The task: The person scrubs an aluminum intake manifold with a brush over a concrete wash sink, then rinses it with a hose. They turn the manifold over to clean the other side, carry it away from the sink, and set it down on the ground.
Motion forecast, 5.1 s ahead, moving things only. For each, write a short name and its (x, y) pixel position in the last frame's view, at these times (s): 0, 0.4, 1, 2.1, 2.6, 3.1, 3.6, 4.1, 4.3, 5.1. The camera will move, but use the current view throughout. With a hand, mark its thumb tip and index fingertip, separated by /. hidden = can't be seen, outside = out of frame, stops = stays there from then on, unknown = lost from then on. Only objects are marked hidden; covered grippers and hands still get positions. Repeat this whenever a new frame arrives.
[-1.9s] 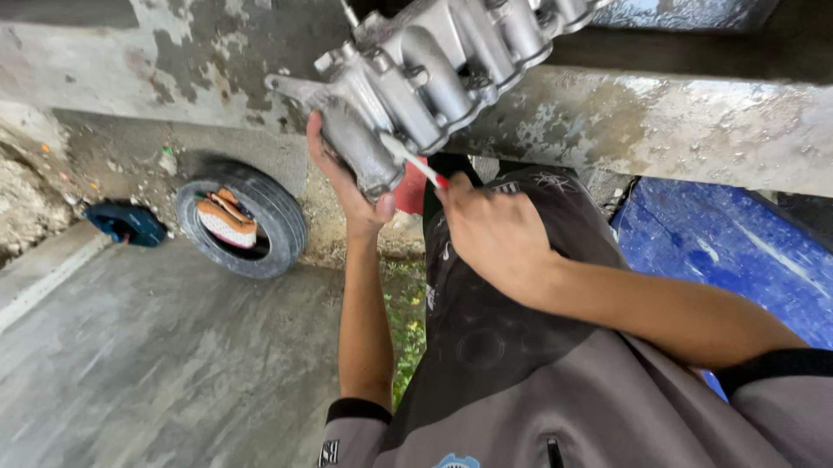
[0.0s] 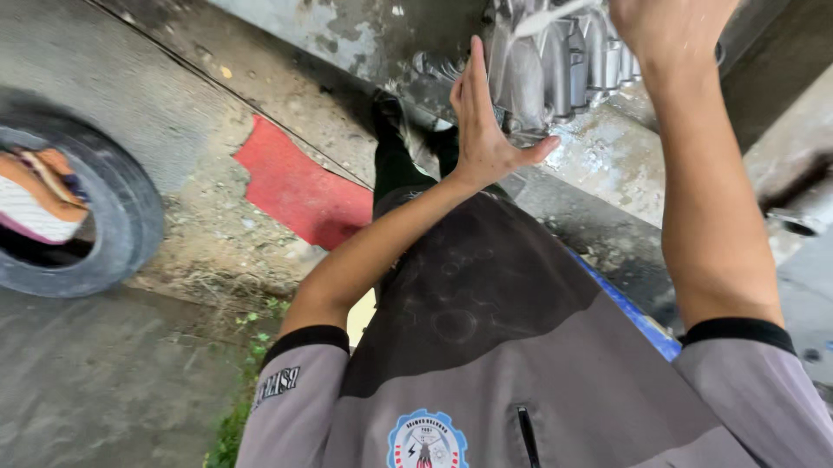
aluminum intake manifold: (573, 65) (567, 78) (559, 76) (574, 57) (564, 55) (562, 60) (574, 58) (564, 66) (565, 59) (586, 51)
white and red toothbrush: hidden (556, 62) (564, 59) (586, 2) (562, 19) (536, 38) (509, 57) (555, 45) (563, 49) (547, 72)
left hand: (557, 141)/(476, 48) (582, 149)/(490, 56) (602, 151)/(491, 56) (560, 121)/(481, 27) (504, 107)/(437, 18) (491, 104)/(430, 16) (494, 113)/(438, 25) (512, 126)/(452, 43) (514, 128)/(453, 46) (498, 137)/(451, 66)

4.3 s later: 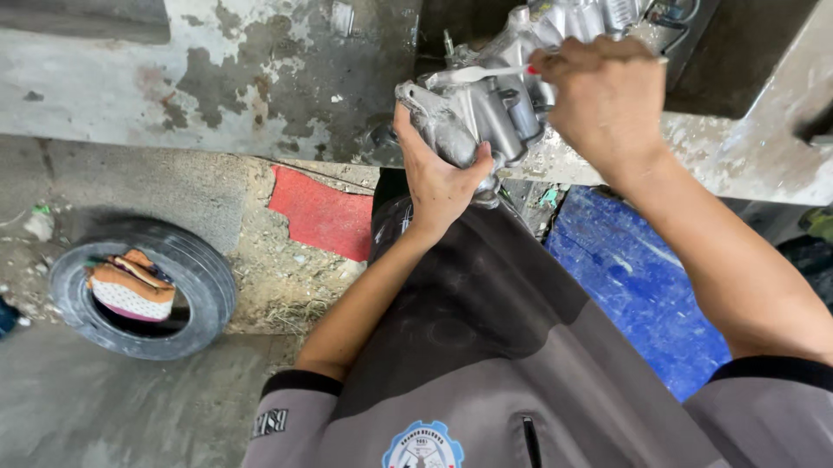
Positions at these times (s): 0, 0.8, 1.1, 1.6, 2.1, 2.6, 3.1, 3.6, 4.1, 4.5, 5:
aluminum intake manifold: (514, 72) (534, 55) (526, 56) (526, 56) (523, 50) (518, 57) (525, 70) (540, 76) (526, 85) (523, 84) (506, 86)
white and red toothbrush: (505, 72) (505, 81) (583, 80) (615, 69) (627, 69) (581, 157) (567, 188) (475, 168) (564, 164) (617, 123) (525, 173)
left hand: (486, 147)/(404, 96) (470, 164)/(408, 114) (494, 168)/(466, 127) (516, 182)/(510, 144) (519, 196)/(526, 107) (510, 180)/(517, 115) (523, 108)/(523, 117) (525, 105)/(535, 93) (524, 97)/(524, 88) (495, 94)/(486, 85) (463, 140)/(421, 100)
right hand: (563, 81)/(536, 63) (547, 79)/(537, 78) (604, 109)/(589, 107) (628, 94)/(624, 96) (639, 75)/(655, 84) (597, 169)/(605, 167) (591, 190)/(590, 184) (520, 162)/(503, 147) (592, 168)/(604, 168) (629, 144)/(631, 138) (561, 179)/(557, 172)

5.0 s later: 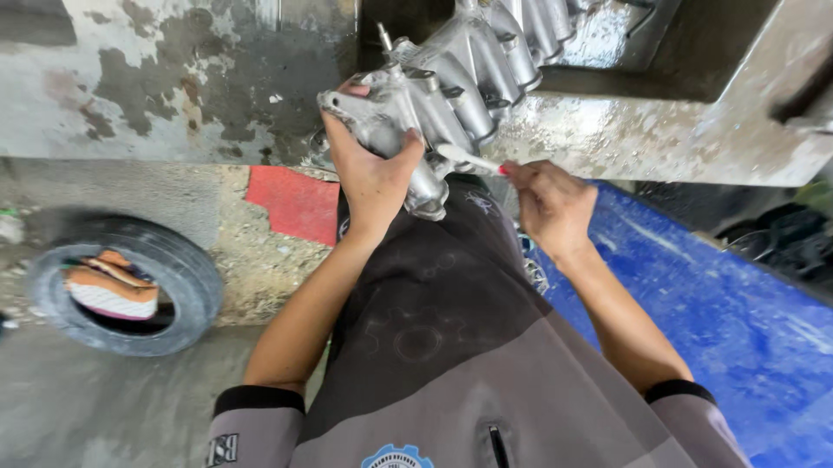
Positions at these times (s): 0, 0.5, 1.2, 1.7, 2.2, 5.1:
aluminum intake manifold: (456, 72) (457, 75) (453, 83) (451, 82) (452, 71) (328, 55)
white and red toothbrush: (487, 164) (501, 68) (498, 94) (518, 124) (528, 132) hidden
left hand: (415, 133)/(363, 91) (394, 140)/(353, 112) (386, 142)/(346, 113) (374, 139)/(333, 110) (369, 129)/(329, 103) (291, 35)/outside
right hand: (525, 169)/(520, 162) (515, 94)/(517, 89) (527, 115)/(534, 116) (531, 130)/(539, 133) (533, 152)/(538, 156) (465, 123)/(461, 127)

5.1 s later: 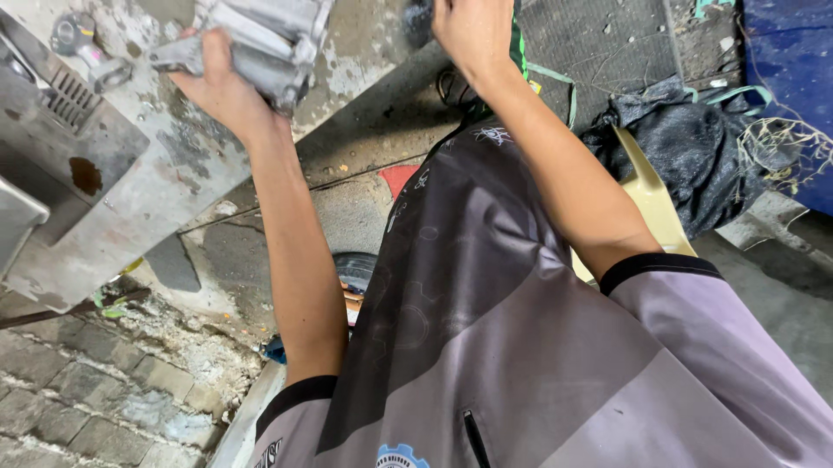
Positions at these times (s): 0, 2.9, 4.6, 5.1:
aluminum intake manifold: (267, 32) (331, 36) outside outside
left hand: (215, 37)/(182, 29) (196, 121)/(205, 133) (242, 28)/(255, 33) (243, 38)/(252, 41)

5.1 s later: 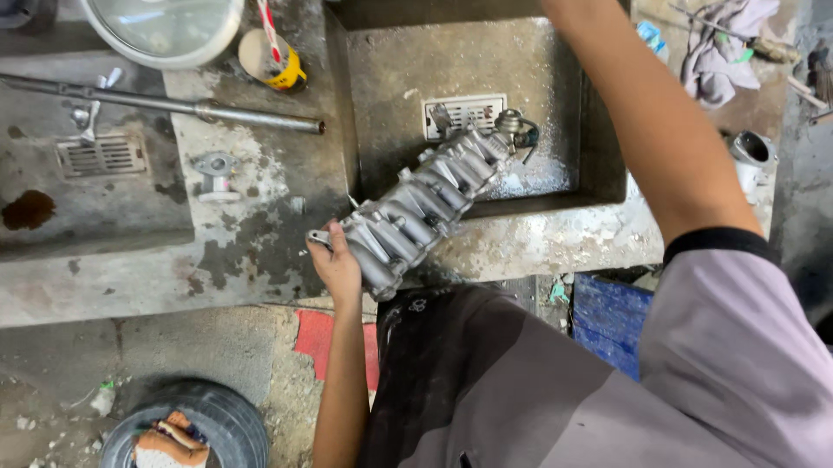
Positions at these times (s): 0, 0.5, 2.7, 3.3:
aluminum intake manifold: (423, 205) (420, 205) (420, 147) (444, 167)
left hand: (334, 225)/(329, 223) (318, 233)/(315, 229) (303, 218)/(304, 202) (327, 213)/(332, 204)

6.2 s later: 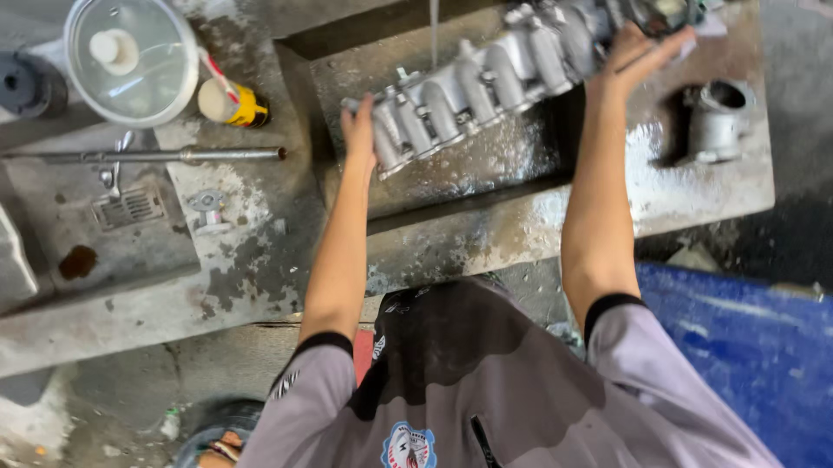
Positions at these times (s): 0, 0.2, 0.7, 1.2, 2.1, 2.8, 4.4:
aluminum intake manifold: (501, 78) (543, 63) (591, 50) (572, 45) (508, 64) (468, 86) (559, 132)
left hand: (370, 72)/(365, 75) (408, 44)/(399, 49) (436, 8)/(461, 45) outside/(441, 11) (396, 21)/(384, 36) (366, 67)/(337, 76) (458, 163)/(444, 136)
right hand: outside (809, 20)/outside outside outside outside outside (720, 85)/(821, 62)

